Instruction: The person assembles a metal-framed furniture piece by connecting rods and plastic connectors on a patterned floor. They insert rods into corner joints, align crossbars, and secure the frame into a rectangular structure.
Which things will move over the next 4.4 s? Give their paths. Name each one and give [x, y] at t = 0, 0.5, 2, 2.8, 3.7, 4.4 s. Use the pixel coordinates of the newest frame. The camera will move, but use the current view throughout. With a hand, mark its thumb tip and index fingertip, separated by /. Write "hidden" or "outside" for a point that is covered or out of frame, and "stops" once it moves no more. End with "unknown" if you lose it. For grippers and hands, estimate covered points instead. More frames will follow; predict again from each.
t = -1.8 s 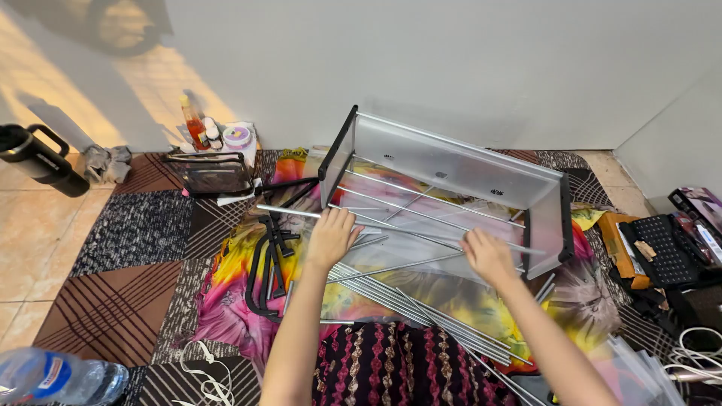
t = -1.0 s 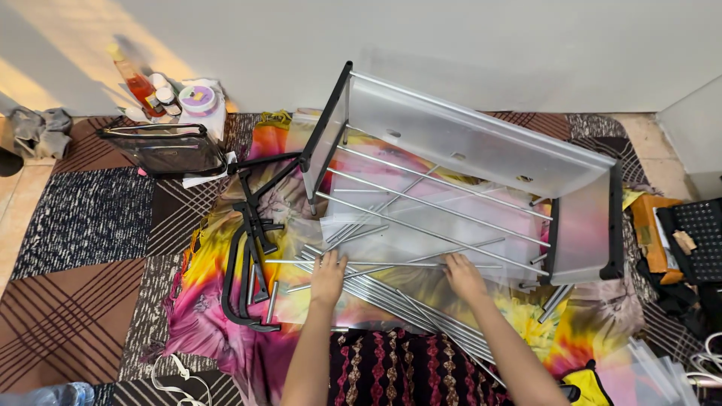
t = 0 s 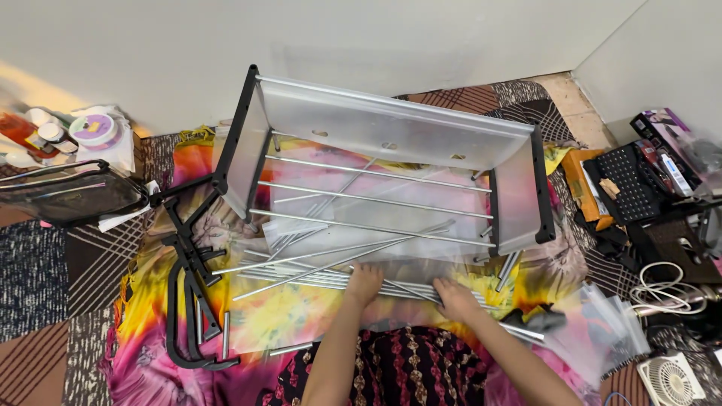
bundle of silver metal rods: [389, 289] [372, 260] [345, 270] [332, 265] [294, 124] [358, 180]
left hand: [374, 283]/[375, 273] [343, 262]/[347, 247] [279, 289]/[267, 259] [307, 279]/[282, 248] [241, 189]/[165, 172] [375, 187]/[365, 172]
right hand: [439, 306]/[435, 282] [410, 250]/[405, 241] [523, 291]/[504, 269] [367, 278]/[364, 242] [371, 221]/[379, 206] [382, 220]/[381, 177]

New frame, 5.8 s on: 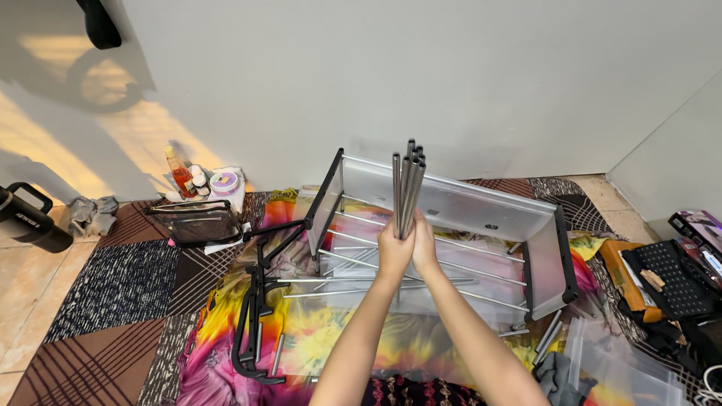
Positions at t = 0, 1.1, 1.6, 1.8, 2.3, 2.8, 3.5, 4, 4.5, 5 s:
bundle of silver metal rods: [404, 226] [383, 309] [386, 312] stops
rack frame with translucent panels and black ends: [440, 233] [440, 233] [440, 233] [440, 233] [433, 249] [438, 271] [464, 283] [469, 283] [469, 283] [471, 291]
left hand: [415, 222]/[409, 215] [330, 292]/[328, 291] [322, 267]/[293, 271] [311, 219]/[287, 211] [298, 251]/[295, 246] [302, 240]/[293, 229] [304, 256]/[293, 248] [309, 255]/[300, 260] [304, 269]/[296, 271] [307, 268]/[298, 271]
right hand: [421, 210]/[402, 219] [439, 326]/[438, 307] [441, 325]/[440, 304] [451, 310]/[448, 299] [564, 259]/[590, 255] [592, 276]/[598, 277] [328, 240]/[331, 223] [342, 245]/[351, 238] [317, 245]/[318, 240] [311, 249]/[324, 262]

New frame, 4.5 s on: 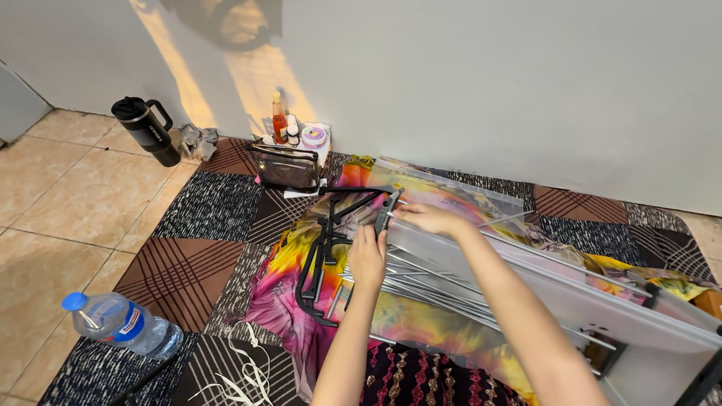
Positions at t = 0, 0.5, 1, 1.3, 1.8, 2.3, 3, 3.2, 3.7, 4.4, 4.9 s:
rack frame with translucent panels and black ends: [532, 293] [532, 301] [531, 297] [531, 291] [531, 298] [510, 285] [504, 288] [501, 293] [507, 282] stops
left hand: [382, 232]/[372, 233] [384, 232]/[374, 233] [383, 235]/[370, 229] [385, 226]/[372, 223] [387, 220]/[374, 216] [383, 219]/[370, 216] [377, 221]/[365, 218] [378, 223]/[366, 222] [381, 216]/[369, 213] [385, 205]/[371, 202] [384, 209]/[371, 208]
right hand: [397, 214]/[395, 211] [390, 216]/[398, 232] [390, 224]/[397, 228] [391, 214]/[398, 205] [489, 260]/[493, 232] [503, 247]/[498, 229] [586, 241]/[606, 235] [651, 280]/[675, 289] [695, 281]/[688, 283] [669, 361]/[653, 354] [591, 314]/[595, 307]

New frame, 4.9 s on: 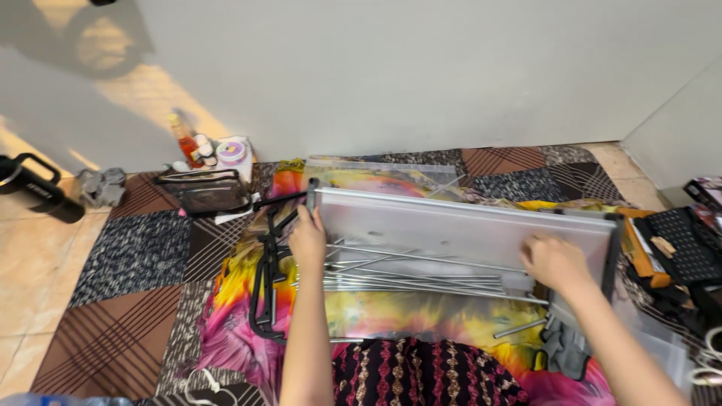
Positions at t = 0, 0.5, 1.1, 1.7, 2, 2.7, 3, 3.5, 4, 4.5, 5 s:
rack frame with translucent panels and black ends: [451, 248] [467, 251] [465, 246] [468, 248] [467, 247] [462, 242] stops
left hand: [318, 209]/[304, 211] [321, 214]/[306, 213] [324, 214]/[313, 217] [324, 213]/[315, 220] [323, 214]/[313, 220] [324, 213]/[314, 218] [325, 214]/[314, 216] [325, 213]/[314, 215] [326, 219]/[315, 223] stops
right hand: [527, 255]/[529, 247] [325, 197]/[332, 190] [327, 199]/[325, 206] [333, 199]/[334, 198] [330, 201]/[333, 196] [329, 198]/[330, 189] [328, 200]/[334, 196] [327, 204]/[334, 190] [323, 202]/[340, 208] [327, 210]/[334, 204] [331, 197]/[330, 208]

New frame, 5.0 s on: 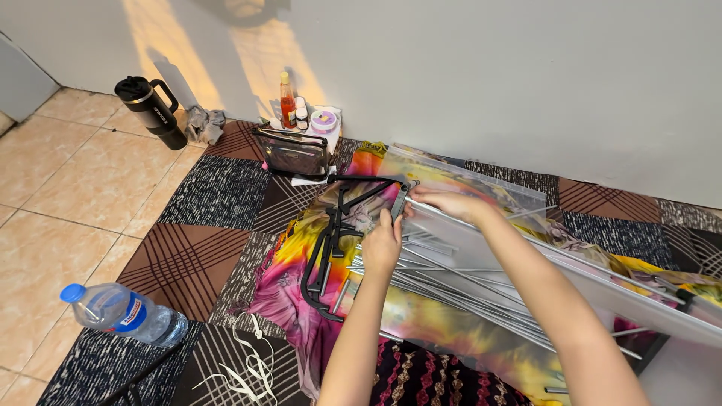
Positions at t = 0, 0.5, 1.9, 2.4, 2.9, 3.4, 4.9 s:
rack frame with translucent panels and black ends: [547, 288] [550, 279] [536, 261] [535, 267] [519, 265] [521, 264] [632, 283]
left hand: [398, 219]/[386, 220] [377, 238]/[372, 238] [402, 276]/[402, 265] [395, 282]/[397, 263] [385, 269]/[379, 279] [401, 265]/[386, 259] [566, 266]/[561, 255]
right hand: [413, 200]/[407, 210] [429, 180]/[432, 172] [396, 228]/[398, 243] [394, 228]/[394, 240] [497, 246]/[497, 252] [696, 325]/[712, 331] [588, 212]/[595, 226]

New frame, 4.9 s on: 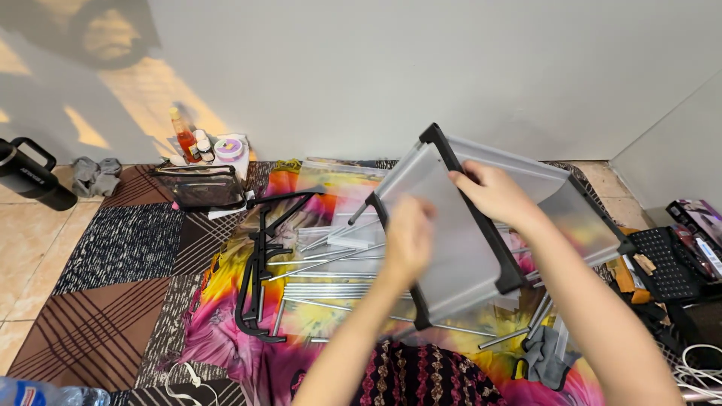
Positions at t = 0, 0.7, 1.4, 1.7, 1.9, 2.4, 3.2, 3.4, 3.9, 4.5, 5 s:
rack frame with translucent panels and black ends: [496, 226] [502, 249] [488, 249] [486, 243] [486, 241] [484, 244] [484, 257] [486, 260] [490, 267] [490, 275] [484, 278]
left hand: [434, 223]/[432, 215] [411, 167]/[414, 192] [386, 165]/[391, 191] [381, 167]/[386, 194] [382, 165]/[387, 192] [373, 169]/[376, 196] [364, 204]/[350, 183] [361, 199]/[351, 188] [354, 199]/[350, 200] [351, 207]/[349, 208] [347, 204]/[352, 208]
right hand: [452, 175]/[464, 186] [424, 172]/[433, 177] [431, 200]/[457, 208] [436, 260]/[447, 268] [434, 249]/[449, 264] [408, 264]/[418, 274] [385, 218]/[393, 203] [372, 211]/[376, 204] [396, 222]/[397, 226] [354, 230]/[357, 238] [351, 233]/[364, 228]

